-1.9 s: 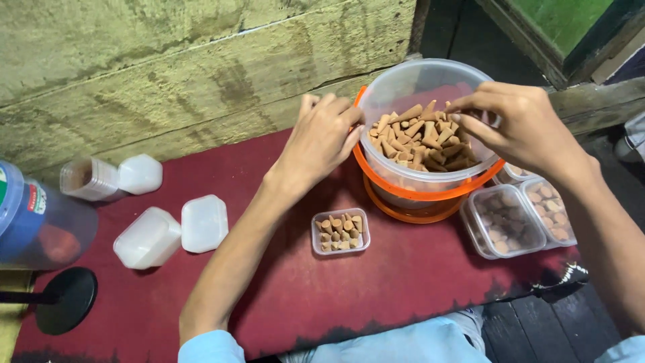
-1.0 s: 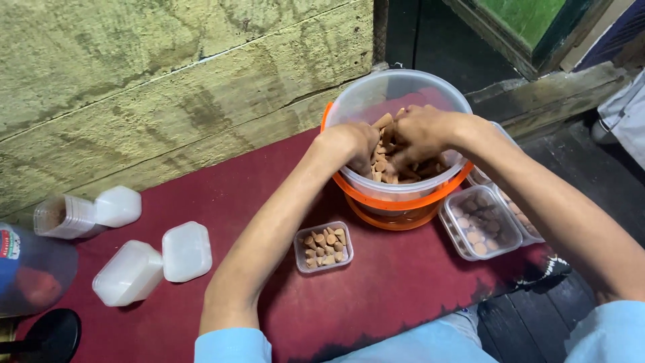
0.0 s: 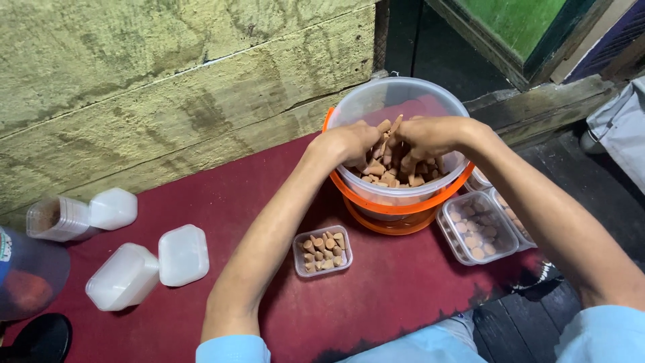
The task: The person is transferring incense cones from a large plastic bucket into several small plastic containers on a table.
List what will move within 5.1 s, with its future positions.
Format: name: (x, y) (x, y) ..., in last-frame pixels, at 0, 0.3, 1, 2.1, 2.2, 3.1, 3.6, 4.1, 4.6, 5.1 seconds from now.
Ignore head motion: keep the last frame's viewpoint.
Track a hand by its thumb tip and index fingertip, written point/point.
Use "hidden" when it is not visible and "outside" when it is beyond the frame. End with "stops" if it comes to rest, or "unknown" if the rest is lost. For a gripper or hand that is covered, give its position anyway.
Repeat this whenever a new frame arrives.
left hand: (363, 179)/(372, 163) (367, 179)/(378, 162) (365, 174)/(382, 161) (369, 181)/(383, 171) (382, 180)/(387, 171) (377, 181)/(387, 172) (381, 174)/(384, 161) (376, 176)/(382, 166) (377, 160)/(383, 147) (364, 187)/(368, 165)
right hand: (400, 169)/(395, 163) (415, 175)/(404, 166) (407, 174)/(403, 176) (409, 170)/(419, 159) (400, 164)/(411, 155) (407, 155)/(408, 136) (408, 155)/(408, 136) (410, 152)/(407, 134) (404, 134)/(401, 122) (405, 135)/(400, 127)

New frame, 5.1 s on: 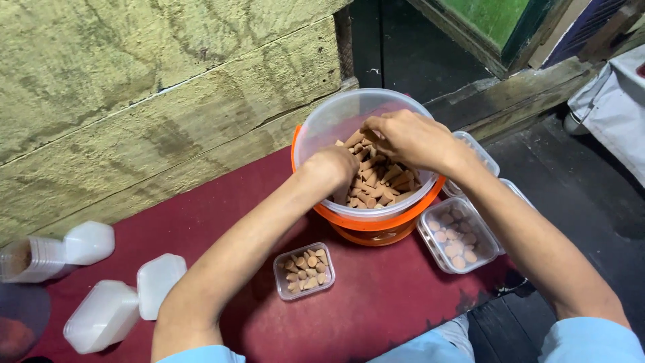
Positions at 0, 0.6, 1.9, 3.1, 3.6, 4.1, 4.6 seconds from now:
left hand: (341, 198)/(344, 175) (334, 206)/(343, 152) (329, 159)/(336, 139) (327, 170)/(340, 160) (339, 194)/(342, 176) (354, 173)/(362, 164) (366, 172)/(381, 138)
right hand: (375, 146)/(369, 137) (378, 151)/(370, 138) (378, 154)/(371, 139) (378, 154)/(372, 141) (371, 151)/(366, 141) (373, 165)/(362, 148) (372, 167)/(358, 150)

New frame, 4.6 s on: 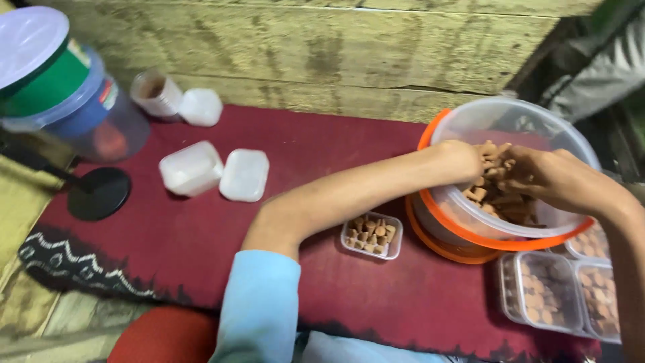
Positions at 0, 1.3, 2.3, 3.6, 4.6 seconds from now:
left hand: (471, 189)/(506, 166) (492, 135)/(494, 144) (463, 192)/(473, 180) (425, 186)/(468, 163) (492, 157)/(495, 150)
right hand: (505, 186)/(497, 163) (527, 173)/(512, 159) (520, 181)/(527, 178) (517, 179)/(513, 168) (522, 176)/(522, 168)

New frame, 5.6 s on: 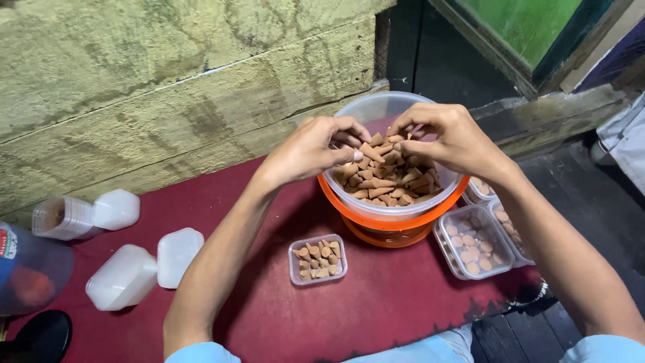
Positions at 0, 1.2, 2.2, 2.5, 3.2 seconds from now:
brown incense cone: (371, 153) (344, 186) (298, 256) stops
brown incense cone: (396, 139) (374, 182) (314, 255) (317, 256) (313, 262)
left hand: (363, 157)/(370, 139) (334, 196)/(337, 175) (295, 276)/(294, 263) (300, 274)/(300, 258) (295, 281)/(298, 261)
right hand: (398, 147)/(393, 134) (386, 182)/(370, 174) (319, 275)/(327, 265) (327, 269)/(325, 262) (324, 275)/(320, 267)

